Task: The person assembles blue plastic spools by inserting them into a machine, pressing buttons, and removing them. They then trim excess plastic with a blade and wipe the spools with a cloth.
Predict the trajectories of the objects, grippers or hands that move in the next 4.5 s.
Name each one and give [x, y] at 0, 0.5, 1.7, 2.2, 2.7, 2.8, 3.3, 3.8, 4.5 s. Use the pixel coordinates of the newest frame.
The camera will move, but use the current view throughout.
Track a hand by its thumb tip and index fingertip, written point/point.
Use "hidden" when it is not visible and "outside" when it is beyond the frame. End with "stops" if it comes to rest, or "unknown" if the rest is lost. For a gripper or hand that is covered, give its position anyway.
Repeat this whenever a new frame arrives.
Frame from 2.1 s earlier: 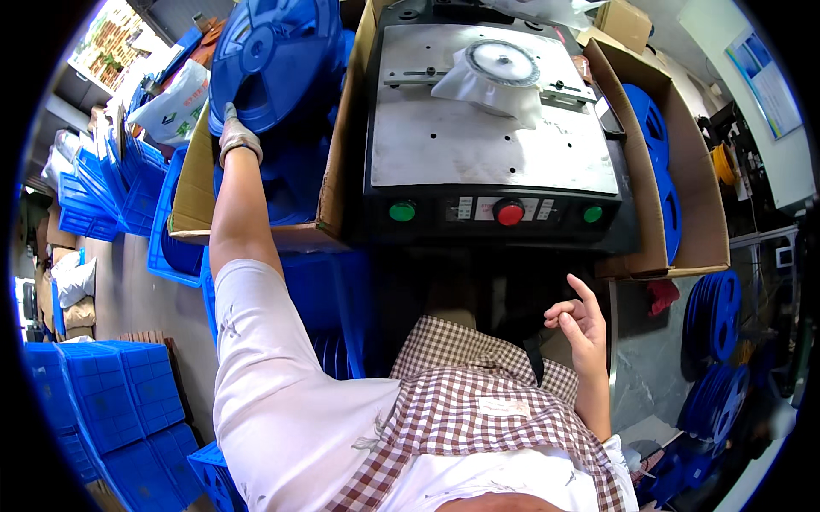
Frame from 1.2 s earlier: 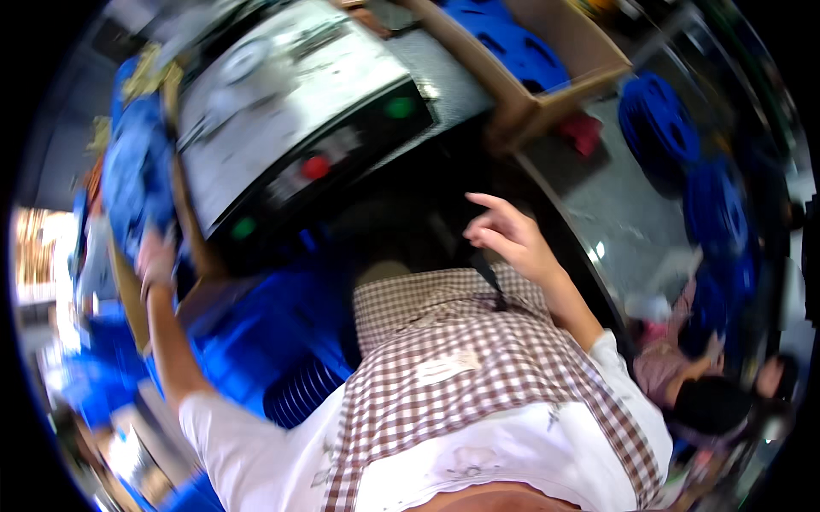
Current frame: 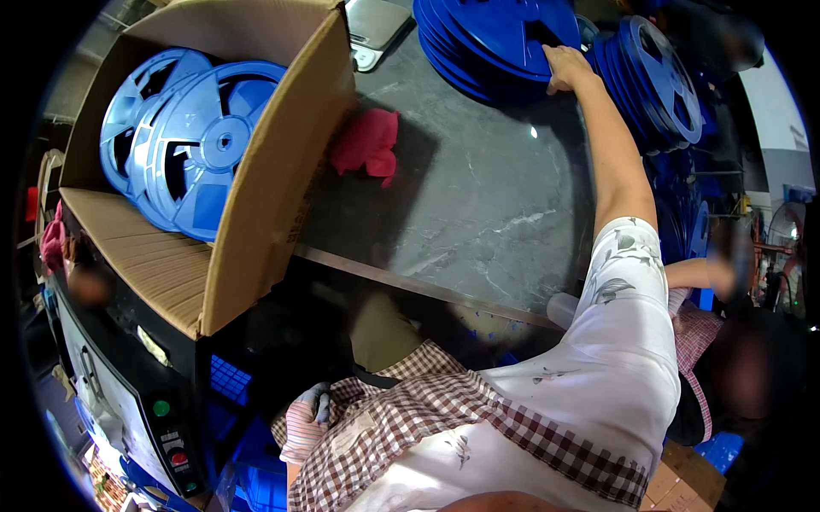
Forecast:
stack of blue spool discs: [493, 54] [493, 54] [460, 115] [390, 176] [387, 202] [384, 212] [368, 301] [372, 362] outside
stack of blue spool discs: [502, 26] [496, 34] outside [473, 23] [484, 61] [485, 67] [460, 92] [470, 142] outside
left hand: [324, 397]/[325, 388] [325, 378]/[325, 368] [407, 150]/[411, 170] [320, 271]/[334, 312] [321, 291]/[335, 323] [319, 297]/[334, 327] [331, 354]/[346, 374] [319, 390]/[337, 402] outside/[373, 496]
right hand: [554, 88]/[547, 46] [520, 80]/[501, 53] [508, 1]/outside [459, 37]/[478, 11] [473, 116]/[476, 64] [474, 116]/[475, 79] [476, 111]/[478, 99] [479, 155]/[478, 132] [487, 503]/[481, 463]

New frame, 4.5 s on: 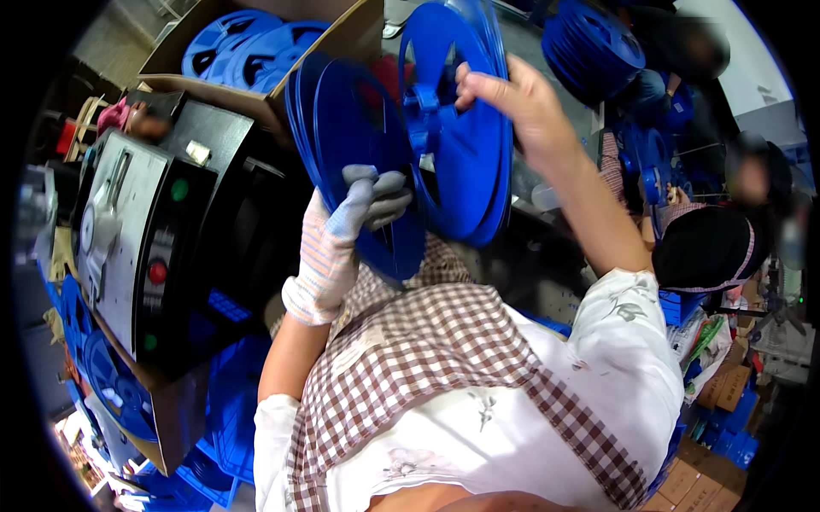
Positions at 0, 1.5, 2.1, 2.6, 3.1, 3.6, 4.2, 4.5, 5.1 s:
stack of blue spool discs: [356, 164] [304, 264] [309, 255] [317, 247] [315, 251] [315, 248] [312, 251] [309, 253] [293, 240]
small blade with taped handle: [197, 152] hidden hidden [303, 244] [298, 249] [303, 261] [279, 261] [278, 278] [298, 322]
left hand: [365, 181]/[377, 176] [229, 332]/[240, 309] [260, 308]/[258, 282] [303, 303]/[277, 275] [315, 303]/[284, 279] [304, 299]/[266, 270] [309, 308]/[289, 277] [305, 308]/[287, 281] [308, 301]/[285, 278]
right hand: [473, 81]/[463, 71] [208, 135]/[210, 134] [288, 121]/[271, 107] [333, 189]/[343, 181] [327, 193]/[348, 185] [334, 207]/[359, 199] [308, 198]/[328, 189] [304, 218]/[327, 208] [317, 267]/[342, 256]

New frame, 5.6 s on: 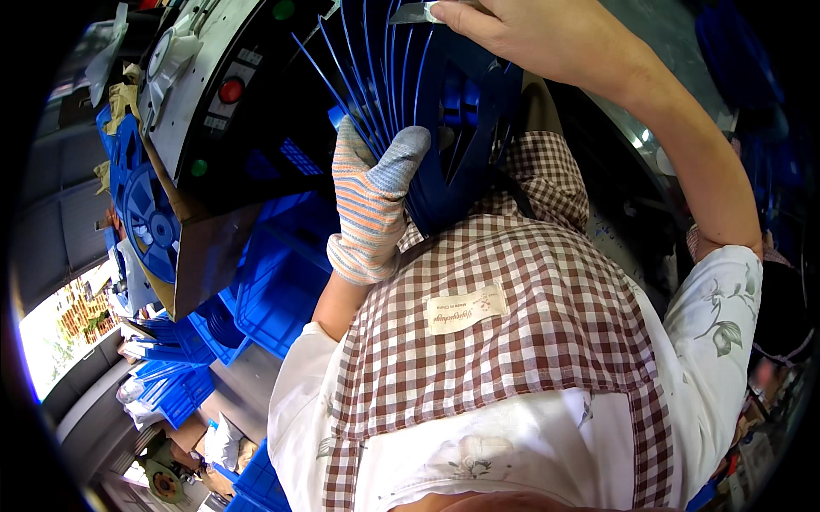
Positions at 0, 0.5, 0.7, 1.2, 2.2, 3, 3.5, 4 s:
stack of blue spool discs: [420, 102] [414, 103] [417, 105] [417, 116] [394, 102] [389, 103] [428, 102] [377, 93]
small blade with taped handle: [416, 13] [420, 68] [423, 53] [413, 30] outside outside [404, 6] hidden
left hand: [415, 135]/[396, 105] [424, 131]/[388, 99] [415, 135]/[386, 103] [366, 171]/[365, 123] [355, 179]/[366, 124] [412, 173]/[371, 126] [445, 165]/[401, 117] [421, 157]/[387, 112]
right hand: [448, 2]/[469, 11] [450, 60]/[482, 65] [459, 33]/[485, 42] outside outside outside outside outside

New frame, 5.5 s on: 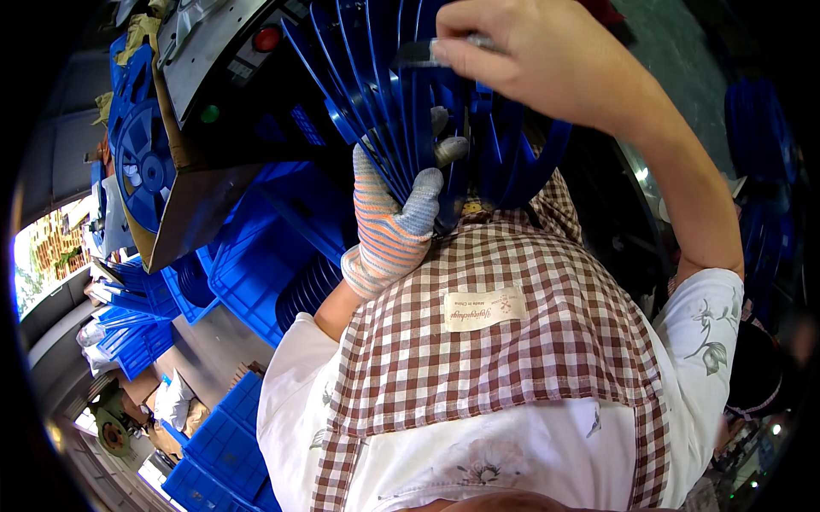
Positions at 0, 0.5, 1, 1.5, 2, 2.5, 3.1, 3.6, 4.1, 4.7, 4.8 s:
stack of blue spool discs: [429, 109] [408, 114] [403, 115] [413, 98] [459, 83] [491, 88] [469, 93] [446, 94] [484, 75] [460, 118] [464, 117]
small blade with taped handle: [427, 54] [603, 23] [527, 20] [575, 89] [602, 144] [620, 172] outside outside stops
pink cloth: [598, 11] [598, 11] [598, 11] [598, 11] [598, 11] [598, 11] [598, 11] [598, 11] [603, 25] [644, 52] [644, 52]
left hand: [435, 173]/[401, 112] [348, 194]/[344, 127] [335, 194]/[340, 135] [387, 190]/[368, 118] [527, 189]/[540, 153] [574, 196]/[540, 118] [442, 183]/[447, 131] [366, 207]/[363, 176] [379, 216]/[364, 150] [348, 129]/[367, 112] [354, 127]/[371, 113]
right hand: [455, 49]/[480, 56] [608, 18]/[593, 52] [550, 28]/[534, 45] [578, 76]/[554, 96] [586, 151]/[558, 130] [609, 192]/[587, 170] outside outside [609, 41]/[615, 44] [653, 205]/[675, 226] [657, 204]/[675, 224]

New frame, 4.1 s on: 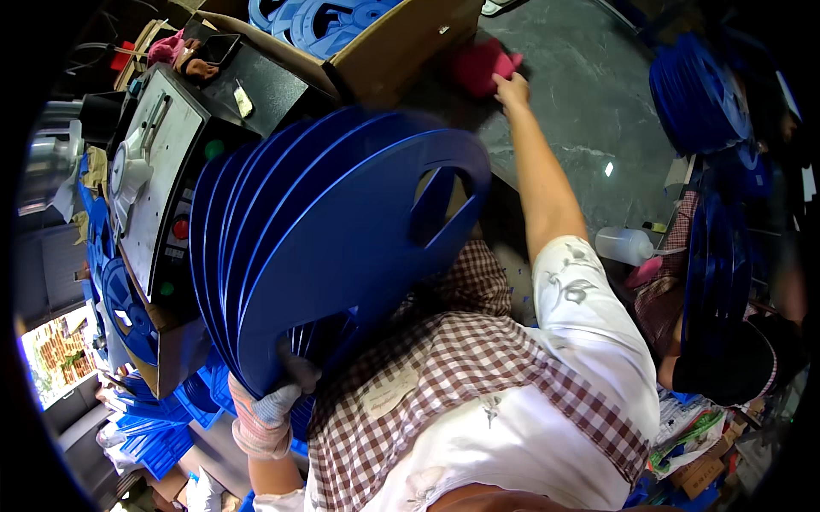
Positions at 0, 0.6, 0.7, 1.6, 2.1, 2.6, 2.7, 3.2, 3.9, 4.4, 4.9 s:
stack of blue spool discs: [336, 250] [357, 240] [361, 238] [366, 228] [369, 225] [367, 225] [365, 226] [365, 229] [346, 235] [473, 202] [478, 169]
pink cloth: [483, 67] [510, 103] [510, 103] [510, 103] [510, 103] [510, 103] [510, 103] [510, 103] [501, 93] hidden hidden
translucent squeeze bottle: [625, 246] [606, 230] [608, 230] [512, 154] [508, 169] [533, 137] [551, 139] [584, 166] stops
left hand: [293, 387]/[278, 337] [275, 286]/[286, 261] [279, 282]/[289, 260] [286, 279]/[295, 259] [286, 272]/[298, 257] [287, 275]/[295, 255] [286, 274]/[295, 256] [277, 266]/[293, 250] [297, 288]/[310, 275] [453, 317]/[464, 299] [461, 300]/[469, 280]
right hand: [496, 77]/[504, 76] [578, 225]/[608, 233] [582, 221]/[608, 230] [509, 149]/[526, 142] [508, 164]/[524, 154] [529, 130]/[542, 130] [547, 134]/[563, 133] [577, 170]/[588, 169] [537, 81]/[543, 84] [473, 179]/[454, 172] [468, 172]/[446, 162]

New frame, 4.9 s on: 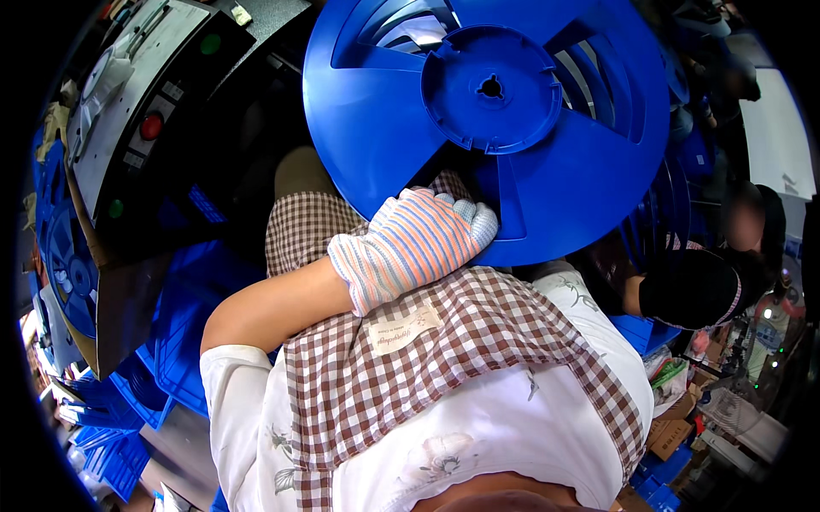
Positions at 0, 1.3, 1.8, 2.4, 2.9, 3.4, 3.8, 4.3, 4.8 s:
stack of blue spool discs: [487, 102] [361, 136] [374, 173] [360, 169] [364, 167] [365, 130] [366, 132] [368, 164] [362, 187]
blue plastic spool disc: hidden hidden hidden hidden hidden hidden [368, 118] [167, 313] [220, 289]
pink cloth: hidden [501, 55] [289, 87] [397, 37] [408, 139] [336, 244] [500, 112] [263, 98] [349, 114]
left hand: [463, 236]/[471, 214] [275, 199]/[282, 179] [283, 177]/[292, 172] [293, 191]/[302, 173] [281, 182]/[292, 167] [270, 171]/[282, 159] [263, 170]/[279, 156] [272, 180]/[298, 158] [288, 197]/[298, 189]
right hand: [471, 110]/[446, 105] [494, 58]/[506, 62] [311, 142]/[312, 103] [388, 32]/[403, 19] [421, 131]/[435, 113] [348, 221]/[352, 198] [487, 95]/[502, 86] [289, 74]/[292, 24] [367, 109]/[374, 83]

